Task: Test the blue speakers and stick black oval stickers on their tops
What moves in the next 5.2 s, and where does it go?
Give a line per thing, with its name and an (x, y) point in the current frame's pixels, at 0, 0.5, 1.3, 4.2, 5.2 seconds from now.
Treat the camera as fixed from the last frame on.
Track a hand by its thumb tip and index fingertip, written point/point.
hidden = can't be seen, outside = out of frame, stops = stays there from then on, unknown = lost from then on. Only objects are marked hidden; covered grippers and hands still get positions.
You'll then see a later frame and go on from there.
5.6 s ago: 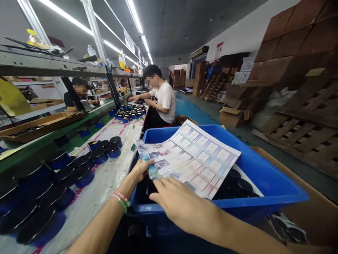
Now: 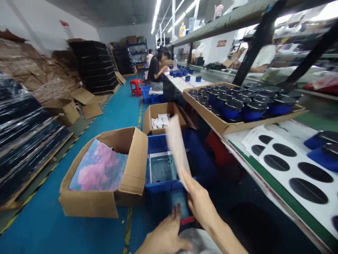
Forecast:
large purple printed sheet with tan back: (178, 150) (218, 202) (266, 244) hidden hidden
right hand: (189, 192)/(181, 174) outside/(228, 229) outside unknown

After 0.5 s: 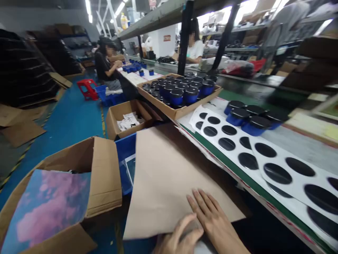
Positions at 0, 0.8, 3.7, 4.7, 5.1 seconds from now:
large purple printed sheet with tan back: (172, 182) (210, 195) hidden hidden hidden
right hand: (202, 214)/(187, 198) (235, 238)/outside unknown

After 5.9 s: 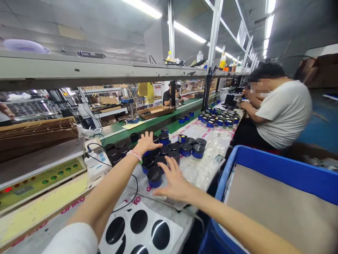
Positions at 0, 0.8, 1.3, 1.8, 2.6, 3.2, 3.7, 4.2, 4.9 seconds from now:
pair of blue speakers with black tops: (148, 152) (167, 132) (257, 230) (240, 251) (239, 248) stops
pair of blue speakers with black tops: (157, 172) (174, 185) outside outside hidden hidden outside stops
pair of blue speakers with black tops: hidden (151, 161) (151, 161) (151, 161) (149, 161) (151, 161) (165, 153) (261, 228) (268, 246)
pair of blue speakers with black tops: hidden (169, 155) (169, 155) (169, 155) (169, 155) (169, 156) (299, 223) outside outside
left hand: (159, 143)/(152, 134) (179, 129)/(167, 119) outside/(269, 226) outside (159, 158)/(150, 149) (162, 162)/(151, 150) (178, 157)/(173, 144) (262, 245)/(276, 230) (266, 248)/(271, 234)
right hand: (154, 194)/(160, 163) (175, 211)/(171, 179) outside outside (166, 163)/(168, 148) (164, 153)/(166, 146) (301, 239)/(283, 209) outside outside/(279, 249)

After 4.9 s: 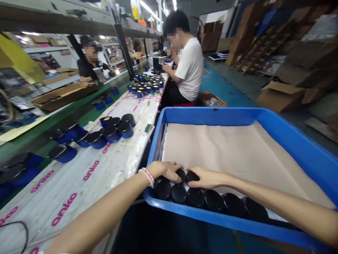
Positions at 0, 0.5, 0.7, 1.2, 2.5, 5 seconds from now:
blue speaker with black top: hidden (5, 172) (5, 172) outside (76, 178) (76, 178)
left hand: (181, 184)/(185, 169) outside outside outside (3, 193)/outside outside
right hand: (191, 182)/(190, 174) (81, 156)/(74, 150) (17, 185)/outside outside unknown

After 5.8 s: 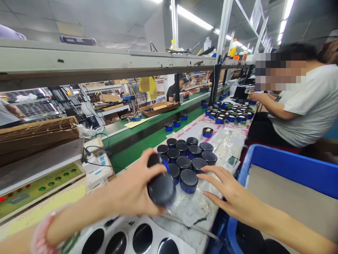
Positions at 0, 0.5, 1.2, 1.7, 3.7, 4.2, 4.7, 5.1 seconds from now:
pair of blue speakers with black tops: (160, 181) (179, 196) hidden hidden hidden hidden hidden hidden
left hand: (161, 207)/(166, 174) (195, 222)/(181, 176) unknown
right hand: (207, 191)/(196, 178) (198, 203)/(193, 199) (108, 242)/(108, 241) unknown

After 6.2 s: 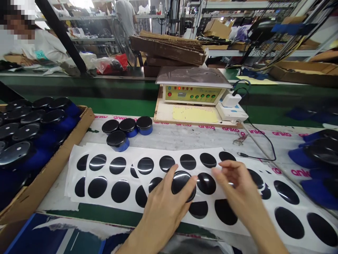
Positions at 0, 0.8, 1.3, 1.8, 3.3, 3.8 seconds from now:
blue speaker with black top: (144, 126) (151, 124) (202, 185) (201, 182) (198, 181) (203, 182)
black oval sticker: hidden (243, 182) (248, 187) (272, 191) (201, 178) (204, 180)
left hand: (183, 199)/(196, 181) (157, 134)/(158, 118) (203, 191)/(209, 169) (203, 197)/(189, 156) (205, 194)/(192, 157) (205, 193)/(209, 170)
right hand: (214, 169)/(220, 166) (234, 186)/(226, 176) (239, 187)/(239, 188) (276, 188)/(284, 194) (209, 171)/(214, 182) (219, 168)/(219, 165)

